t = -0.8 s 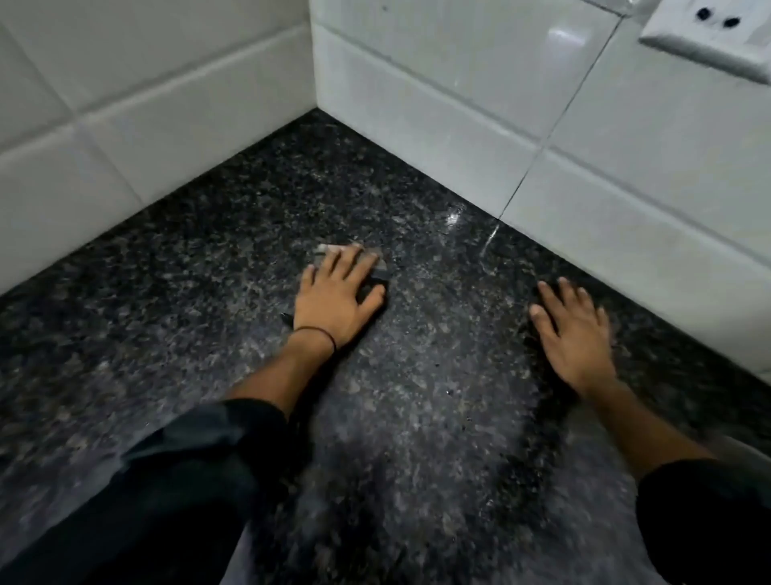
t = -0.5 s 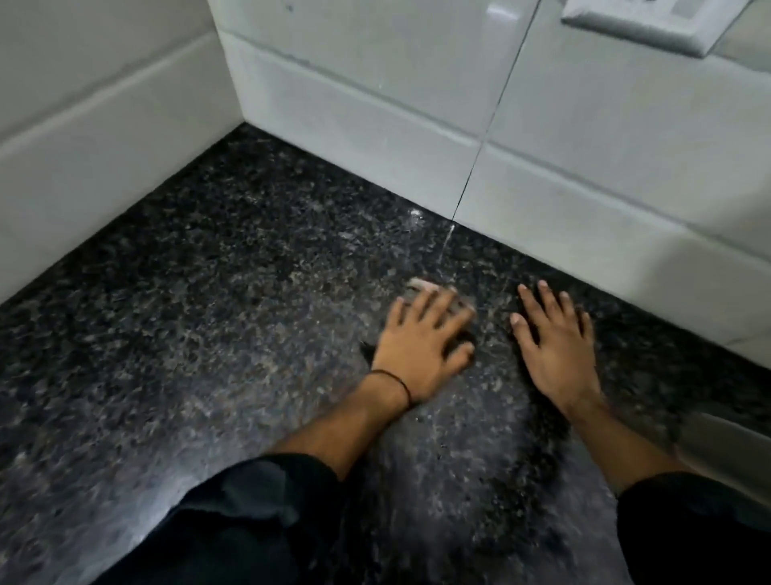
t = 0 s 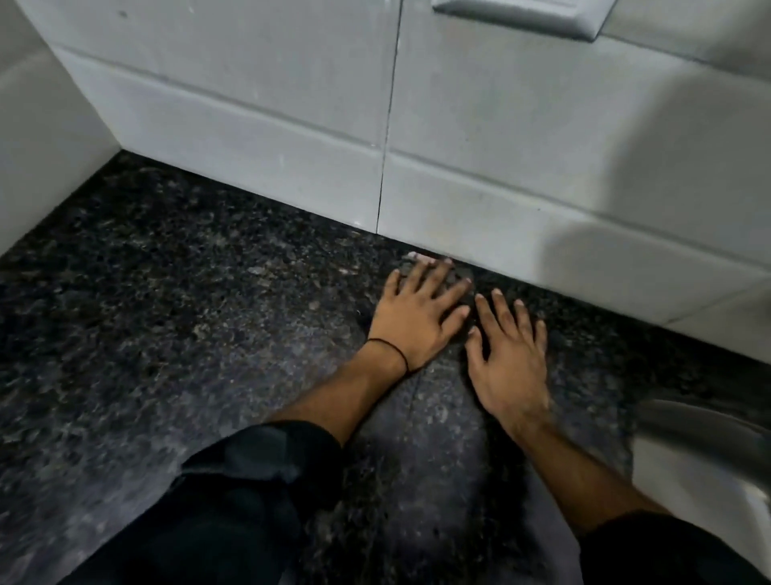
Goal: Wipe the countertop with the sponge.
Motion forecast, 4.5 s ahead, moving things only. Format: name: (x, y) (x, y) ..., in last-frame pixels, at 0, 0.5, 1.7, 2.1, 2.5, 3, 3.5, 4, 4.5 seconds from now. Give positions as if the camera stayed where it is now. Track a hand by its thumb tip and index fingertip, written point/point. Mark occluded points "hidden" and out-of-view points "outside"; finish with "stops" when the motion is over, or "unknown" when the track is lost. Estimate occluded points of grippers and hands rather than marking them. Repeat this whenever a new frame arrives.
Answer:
dark cloth-like sponge: (424, 289) (393, 354) (538, 498) (516, 416) (468, 359) (570, 468) (546, 564) (338, 547) outside
left hand: (462, 311)/(462, 280) (426, 383)/(430, 340) (531, 470)/(514, 415) (426, 447)/(406, 399) (425, 443)/(405, 395) (428, 446)/(404, 398) outside outside outside
right hand: (475, 333)/(483, 300) (480, 332)/(483, 298) (583, 443)/(578, 398) (507, 430)/(502, 379) (448, 375)/(436, 327) (540, 486)/(534, 422) outside/(507, 507) outside/(289, 499) outside

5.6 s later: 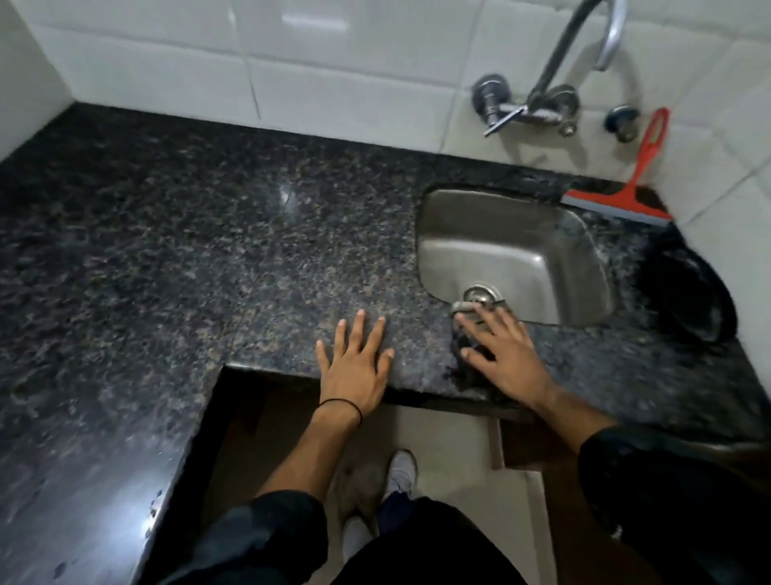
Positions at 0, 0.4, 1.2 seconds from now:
dark cloth-like sponge: (478, 341) (473, 357) (730, 260)
left hand: (387, 349)/(379, 316) (393, 347)/(383, 324) (590, 253)/(586, 250)
right hand: (463, 353)/(459, 316) (460, 375)/(458, 344) (722, 265)/(724, 248)

